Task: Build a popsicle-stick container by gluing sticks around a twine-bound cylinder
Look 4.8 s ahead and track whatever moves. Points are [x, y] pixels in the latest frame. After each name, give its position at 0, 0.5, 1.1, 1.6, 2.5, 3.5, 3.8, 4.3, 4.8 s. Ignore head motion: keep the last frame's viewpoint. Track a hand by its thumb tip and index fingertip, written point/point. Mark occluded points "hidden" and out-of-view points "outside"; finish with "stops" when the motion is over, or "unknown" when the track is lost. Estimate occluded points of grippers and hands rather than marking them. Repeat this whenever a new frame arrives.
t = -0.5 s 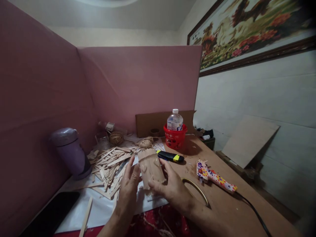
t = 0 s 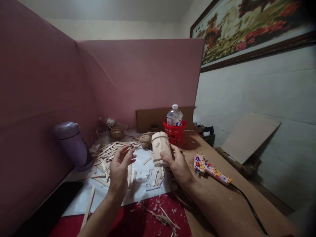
twine-bound popsicle-stick container: [161, 149] [153, 158] [149, 166] [150, 166] [146, 157] [143, 156] [142, 155] [142, 155] [145, 156]
left hand: [133, 149]/[130, 147] [159, 154]/[153, 146] [146, 153]/[140, 151] [141, 152]/[138, 151] [149, 161]/[136, 144] unknown
right hand: [162, 151]/[166, 144] [149, 167]/[160, 148] [163, 153]/[162, 153] [162, 156]/[160, 155] [163, 157]/[160, 152] [167, 145]/[163, 148] [167, 132]/[162, 139] [169, 141]/[166, 145] [159, 147]/[157, 150]

